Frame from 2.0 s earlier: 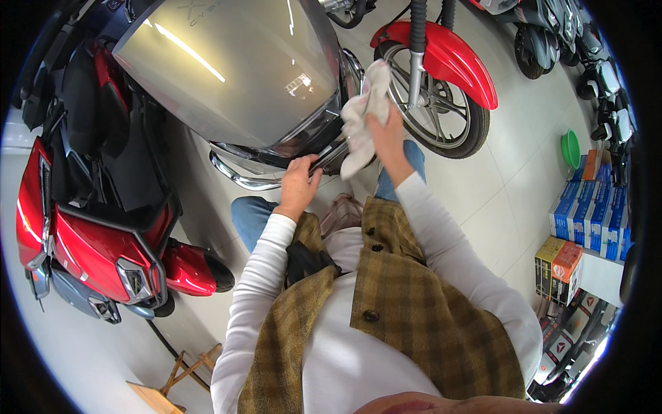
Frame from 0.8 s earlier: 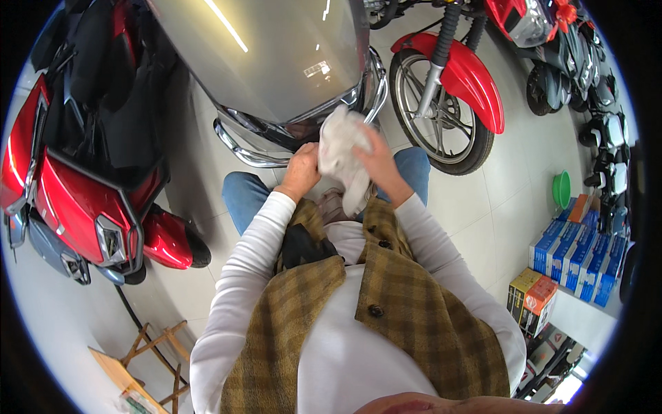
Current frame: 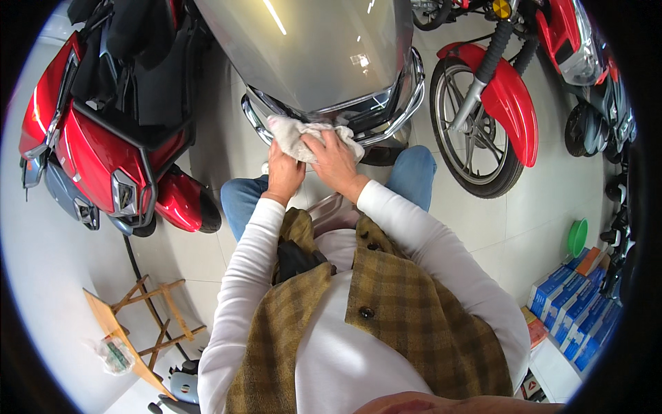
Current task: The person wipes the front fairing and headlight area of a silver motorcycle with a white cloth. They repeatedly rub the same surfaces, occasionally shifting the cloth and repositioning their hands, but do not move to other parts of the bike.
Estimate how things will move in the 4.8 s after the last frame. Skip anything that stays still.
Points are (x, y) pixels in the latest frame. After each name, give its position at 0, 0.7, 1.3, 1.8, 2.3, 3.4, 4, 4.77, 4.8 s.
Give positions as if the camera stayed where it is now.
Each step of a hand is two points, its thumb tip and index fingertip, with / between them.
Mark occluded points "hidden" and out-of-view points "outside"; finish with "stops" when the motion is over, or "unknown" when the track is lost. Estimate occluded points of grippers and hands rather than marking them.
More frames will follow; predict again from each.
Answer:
white cleaning cloth: (308, 139) (359, 143) (296, 150) (297, 139) (330, 151) (271, 113) (271, 127) (276, 123) (277, 123)
left hand: (301, 158)/(302, 139) (303, 149)/(303, 141) (289, 164)/(265, 148) (290, 156)/(284, 140) (330, 172)/(326, 150) (253, 95)/(248, 96) (260, 117)/(271, 116) (274, 115)/(265, 109) (275, 116)/(267, 110)
right hand: (312, 157)/(303, 138) (375, 154)/(356, 142) (298, 159)/(282, 141) (296, 152)/(279, 141) (341, 168)/(324, 144) (306, 161)/(295, 135) (279, 155)/(259, 130) (293, 163)/(278, 133) (295, 163)/(280, 134)

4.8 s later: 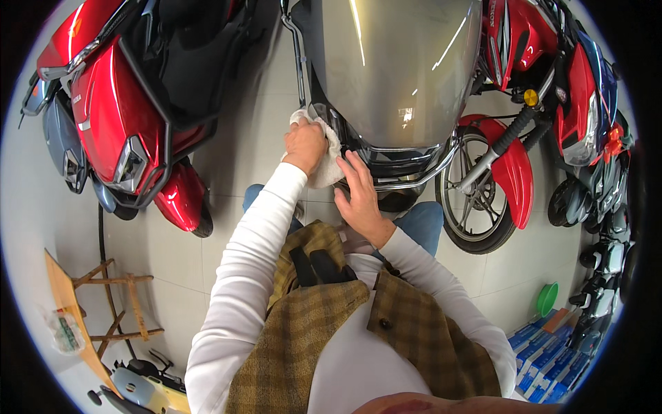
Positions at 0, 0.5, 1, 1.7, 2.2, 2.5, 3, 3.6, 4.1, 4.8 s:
white cleaning cloth: (320, 147) (330, 175) (326, 154) (347, 173) (379, 178) (402, 68) (386, 114) (404, 71) (382, 4) (364, 97)
left hand: (321, 140)/(313, 131) (351, 182)/(349, 167) (320, 149)/(322, 137) (340, 162)/(335, 153) (370, 163)/(367, 143) (377, 83)/(381, 56) (346, 121)/(347, 112) (376, 97)/(379, 81) (336, 2)/outside (326, 122)/(323, 109)
right hand: (341, 189)/(339, 158) (356, 194)/(365, 162) (333, 179)/(334, 147) (354, 178)/(350, 165) (389, 188)/(384, 168) (418, 94)/(416, 63) (359, 134)/(360, 107) (398, 95)/(408, 70) (347, 2)/outside (336, 111)/(331, 102)

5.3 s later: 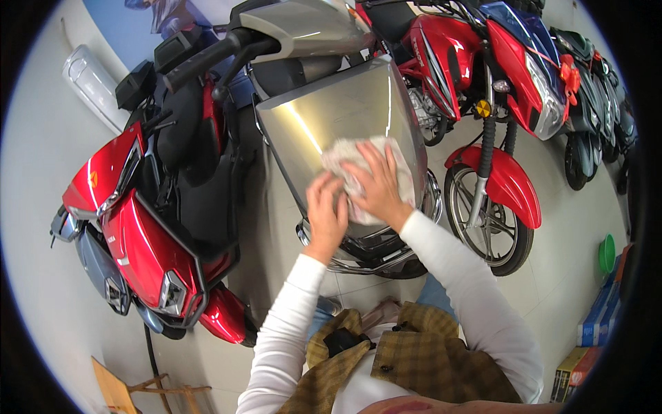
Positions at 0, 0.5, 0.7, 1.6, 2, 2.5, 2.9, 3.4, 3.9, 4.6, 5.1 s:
white cleaning cloth: (369, 175) (380, 83) (386, 114) (309, 113) (334, 150) (388, 186) (411, 131) (394, 147) (271, 63) (262, 52) (241, 54)
left hand: (340, 197)/(339, 183) (347, 135)/(320, 104) (348, 135)/(318, 102) (261, 108)/(257, 93) (294, 161)/(282, 138) (356, 192)/(356, 165) (399, 132)/(404, 115) (331, 126)/(341, 89) (202, 77)/(193, 53) (170, 72)/(187, 52) (173, 71)/(179, 49)
right hand: (348, 191)/(343, 165) (381, 77)/(395, 59) (382, 111)/(400, 88) (272, 116)/(267, 99) (305, 163)/(291, 143) (363, 197)/(364, 169) (405, 128)/(418, 108) (401, 149)/(408, 120) (259, 59)/(231, 41) (246, 33)/(229, 21) (219, 49)/(205, 43)

